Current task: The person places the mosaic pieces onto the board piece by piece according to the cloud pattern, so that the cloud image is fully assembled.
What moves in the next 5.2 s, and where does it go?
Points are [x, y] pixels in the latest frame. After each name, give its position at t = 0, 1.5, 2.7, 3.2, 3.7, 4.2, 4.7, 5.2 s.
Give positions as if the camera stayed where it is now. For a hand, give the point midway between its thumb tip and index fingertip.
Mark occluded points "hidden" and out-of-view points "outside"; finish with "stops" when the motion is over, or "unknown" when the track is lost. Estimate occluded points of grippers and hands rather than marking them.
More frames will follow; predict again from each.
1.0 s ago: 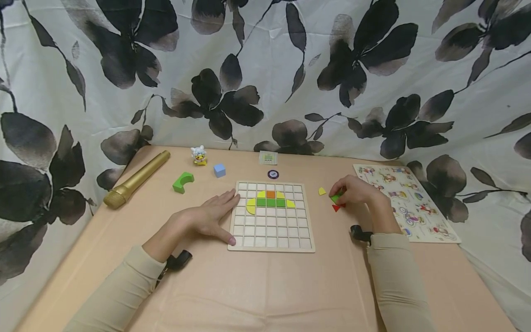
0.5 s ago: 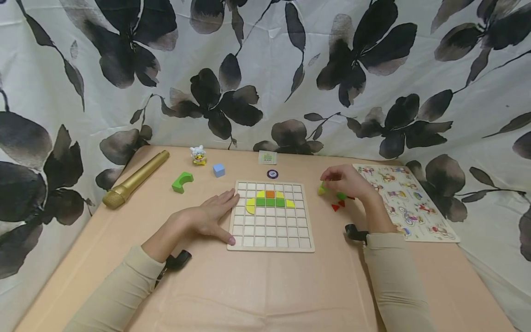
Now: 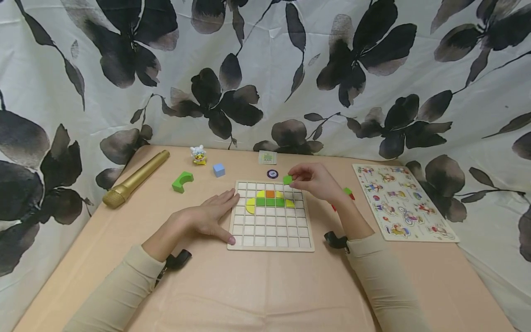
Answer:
green square mosaic tile: [288, 180] [260, 210] stops
green square mosaic tile: [347, 191] [347, 191] [345, 191] [328, 176] [284, 191] [272, 209] stops
right hand: [288, 181] [276, 190] [345, 190] [327, 176] [285, 194] [271, 212] [271, 211] [313, 174]

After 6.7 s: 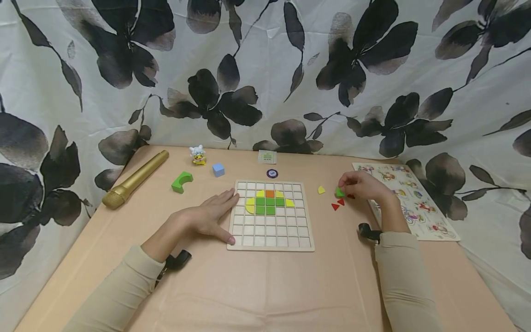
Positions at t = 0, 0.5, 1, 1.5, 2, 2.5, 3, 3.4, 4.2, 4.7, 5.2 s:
green square mosaic tile: [339, 192] [313, 183] [282, 207] stops
yellow quarter-circle mosaic tile: [321, 190] [321, 190] [321, 190] [321, 190] [321, 190] [321, 190] [321, 192] [324, 193] [298, 199] [290, 209] [289, 210]
right hand: [339, 188] [313, 183] [283, 209] [280, 213] [292, 185] [319, 182] [321, 191] [324, 194] [297, 197] [289, 211] [289, 211]

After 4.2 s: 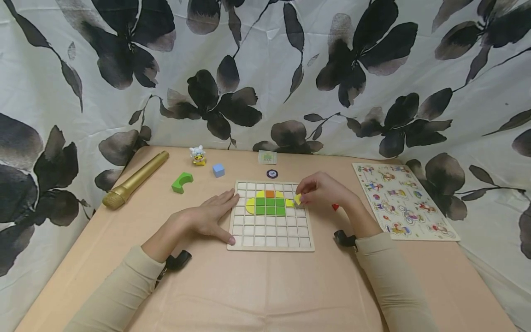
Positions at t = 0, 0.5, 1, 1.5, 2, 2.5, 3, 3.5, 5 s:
yellow quarter-circle mosaic tile: [298, 199] [290, 209] stops
red triangle mosaic tile: [351, 196] [351, 196] [351, 196] [351, 196] [351, 196] [350, 196] [344, 194] [309, 184] [259, 221]
right hand: [297, 198] [289, 211] [289, 211] [317, 178] [347, 187] [350, 196] [346, 191] [310, 183] [257, 223]

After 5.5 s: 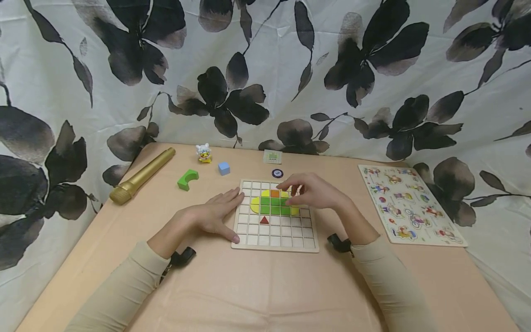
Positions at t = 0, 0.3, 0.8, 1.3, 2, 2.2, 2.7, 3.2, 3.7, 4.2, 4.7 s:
red triangle mosaic tile: [347, 204] [347, 204] [347, 204] [346, 203] [330, 189] [318, 188] [283, 205] [276, 220] stops
right hand: [280, 198] [315, 182] [348, 197] [348, 204] [332, 190] [319, 188] [284, 206] [275, 221] [275, 223] [282, 203] [326, 188]

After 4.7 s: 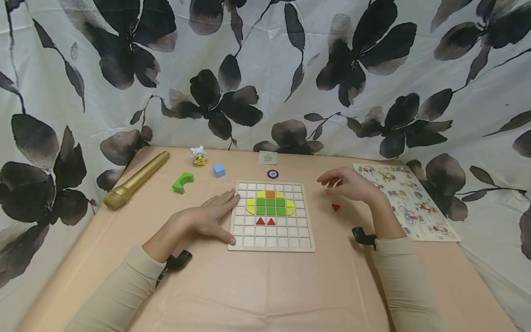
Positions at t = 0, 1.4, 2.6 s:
red triangle mosaic tile: [336, 207] [328, 199] hidden
right hand: [320, 187] [327, 200] unknown

